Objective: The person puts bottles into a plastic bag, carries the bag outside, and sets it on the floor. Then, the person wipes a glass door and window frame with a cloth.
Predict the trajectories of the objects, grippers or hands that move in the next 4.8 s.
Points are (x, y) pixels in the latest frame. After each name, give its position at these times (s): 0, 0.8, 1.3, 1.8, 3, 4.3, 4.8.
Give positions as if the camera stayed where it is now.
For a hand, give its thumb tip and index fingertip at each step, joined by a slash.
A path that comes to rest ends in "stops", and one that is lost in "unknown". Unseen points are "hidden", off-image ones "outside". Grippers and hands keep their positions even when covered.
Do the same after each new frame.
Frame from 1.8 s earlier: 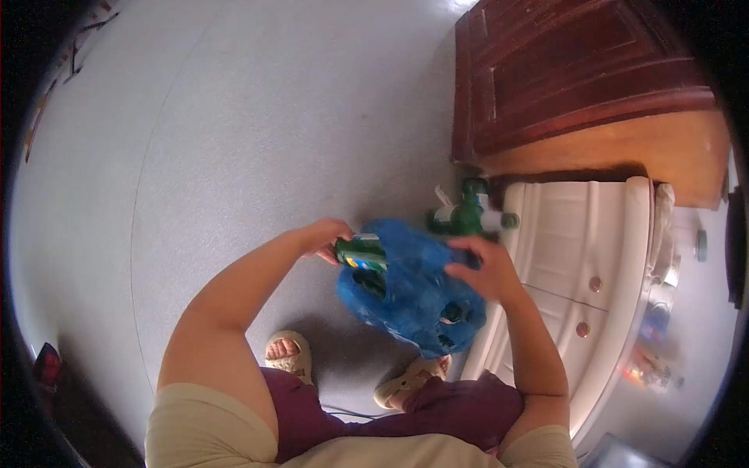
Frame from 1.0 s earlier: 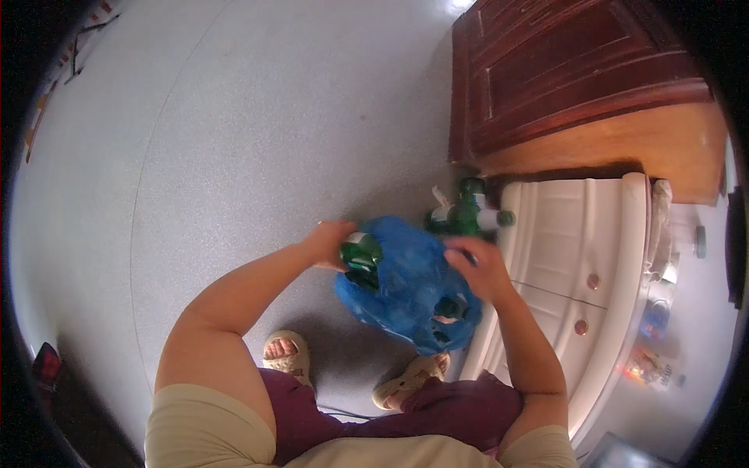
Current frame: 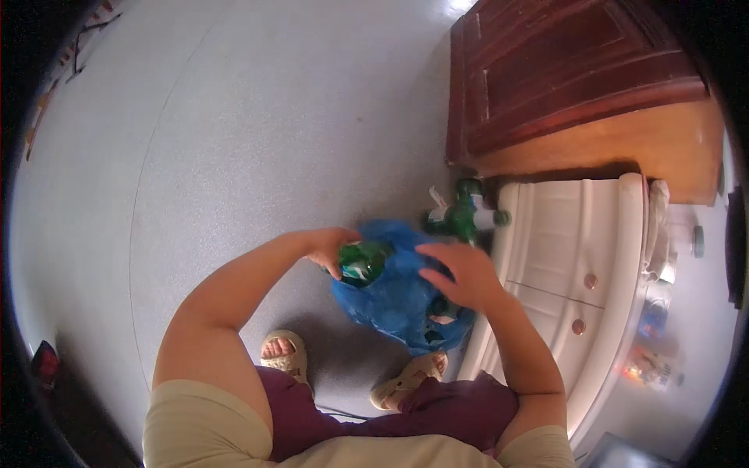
green glass beer bottle: (363, 262) (354, 267) (356, 269) (356, 269) (355, 255) (424, 277) (417, 287)
left hand: (336, 279)/(362, 245) (331, 285)/(369, 240) (334, 289)/(365, 242) (339, 290)/(369, 253) (337, 275)/(369, 240) (339, 249)/(371, 225) (356, 230)/(352, 229)
right hand: (423, 277)/(422, 248) (417, 277)/(419, 254) (412, 287)/(411, 244) (423, 319)/(404, 250) (459, 283)/(457, 265) (484, 316)/(482, 296) (425, 310)/(430, 289)

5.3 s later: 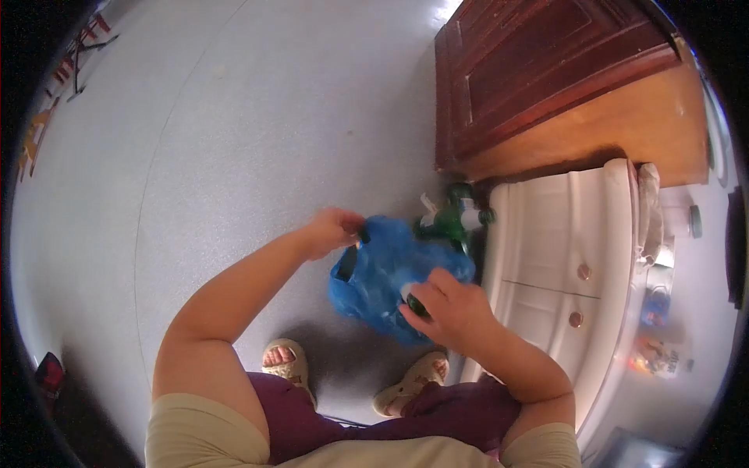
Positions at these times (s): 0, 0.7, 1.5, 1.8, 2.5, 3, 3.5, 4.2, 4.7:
blue plastic bag: (389, 278) (391, 280) (399, 278) (410, 287) (425, 289) (410, 288) stops
green glass beer bottle: (407, 292) (428, 283) (428, 283) (428, 283) (428, 283) (428, 283) (428, 283) hidden hidden
left hand: (356, 239)/(366, 225) (369, 246)/(376, 218) (387, 220)/(390, 198) (429, 265)/(438, 233) (412, 270)/(435, 236) (405, 265)/(396, 243) (402, 266)/(385, 257) (411, 264)/(416, 215) (408, 264)/(419, 227)
right hand: (409, 311)/(413, 294) (412, 297)/(417, 248) (427, 272)/(439, 239) (450, 260)/(444, 246) (450, 274)/(453, 261) (422, 261)/(437, 249) (420, 267)/(438, 265) (409, 267)/(429, 256) (413, 261)/(436, 259)

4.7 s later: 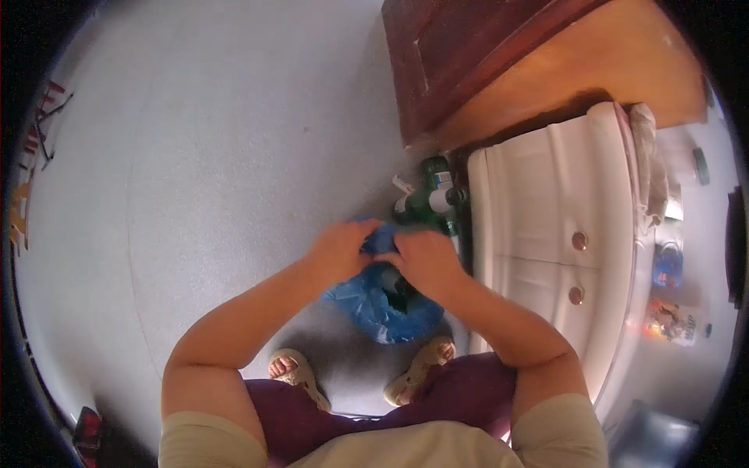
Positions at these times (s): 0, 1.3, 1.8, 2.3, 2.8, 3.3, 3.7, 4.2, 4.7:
green glass beer bottle: (420, 206) (420, 206) (420, 206) (420, 206) (420, 206) (420, 206) (416, 206) (412, 206) (381, 195)
green glass beer bottle: (440, 180) (440, 180) (440, 180) (440, 180) (440, 180) (440, 204) (443, 209) (440, 190) (451, 197)
left hand: (374, 264)/(380, 221) (380, 291)/(384, 209) (371, 309)/(398, 246) (386, 305)/(405, 263) (392, 286)/(408, 244) (408, 240)/(435, 208) (452, 208)/(493, 192) (419, 208)/(425, 189) (391, 196)/(397, 177)
right hand: (376, 262)/(405, 252) (393, 276)/(405, 233) (389, 309)/(404, 290) (441, 217)/(451, 181) (474, 190)/(477, 178) (438, 248)/(450, 228) (434, 253)/(454, 231) (439, 245)/(451, 235) (473, 201)/(487, 196)

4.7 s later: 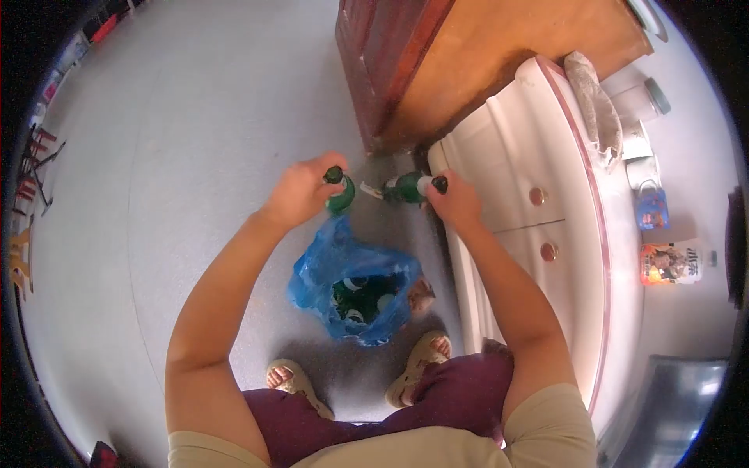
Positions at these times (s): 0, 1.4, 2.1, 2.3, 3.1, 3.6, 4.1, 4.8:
blue plastic bag: (353, 285) (350, 297) (348, 297) (346, 293) (333, 283) (322, 284) stops
green glass beer bottle: (339, 193) (465, 230) (419, 261) (408, 251) (406, 297) (406, 284) (266, 226) (261, 252)
green glass beer bottle: (408, 187) (407, 222) stops
left hand: (339, 186)/(340, 168) (344, 278)/(360, 232) (340, 263)/(345, 252) (347, 260)/(345, 243) (316, 271)/(321, 231) (297, 230)/(300, 210) (262, 257)/(269, 208) (242, 273)/(257, 243)
right hand: (426, 185)/(441, 178) (522, 221)/(538, 114) (437, 322)/(458, 246) (433, 338)/(451, 285) (472, 373)/(466, 336) (495, 355)/(517, 267) (281, 245)/(270, 175) (350, 234)/(349, 203)

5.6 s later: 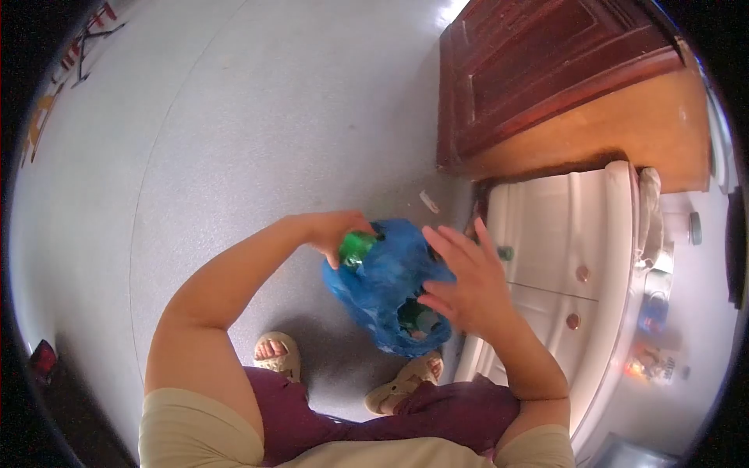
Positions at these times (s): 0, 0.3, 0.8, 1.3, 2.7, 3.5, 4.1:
blue plastic bag: (391, 287) (391, 287) (391, 287) (391, 287) (363, 262) (369, 267) (376, 297)
left hand: (333, 269)/(373, 237) (333, 268)/(371, 238) (331, 249)/(359, 217) (334, 239)/(348, 229) (333, 240)/(334, 239) (363, 238)/(351, 241) (377, 227)/(378, 221)
right hand: (428, 307)/(436, 294) (422, 302)/(431, 283) (423, 312)/(432, 294) (414, 304)/(423, 282) (387, 281)/(386, 263) (373, 276)/(384, 242) (372, 254)/(370, 205)

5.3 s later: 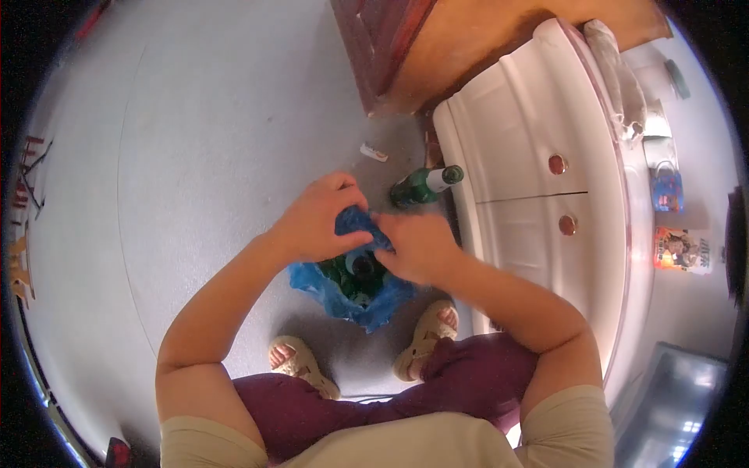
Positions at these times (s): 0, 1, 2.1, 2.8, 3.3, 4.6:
blue plastic bag: (355, 275) (358, 265) (371, 269) (358, 274) (351, 284) (351, 276)
green glass beer bottle: (420, 187) (420, 187) (420, 187) (417, 195) (455, 206) (472, 184)
left hand: (363, 240)/(361, 208) (349, 223)/(326, 215) (381, 277)/(379, 217) (343, 239)/(354, 228) (414, 280)/(422, 161) (342, 224)/(350, 212)
right hand: (378, 252)/(383, 223) (398, 242)/(369, 218) (416, 187)/(420, 172) (437, 197)/(444, 181) (500, 225)/(544, 187) (516, 162)/(532, 91)

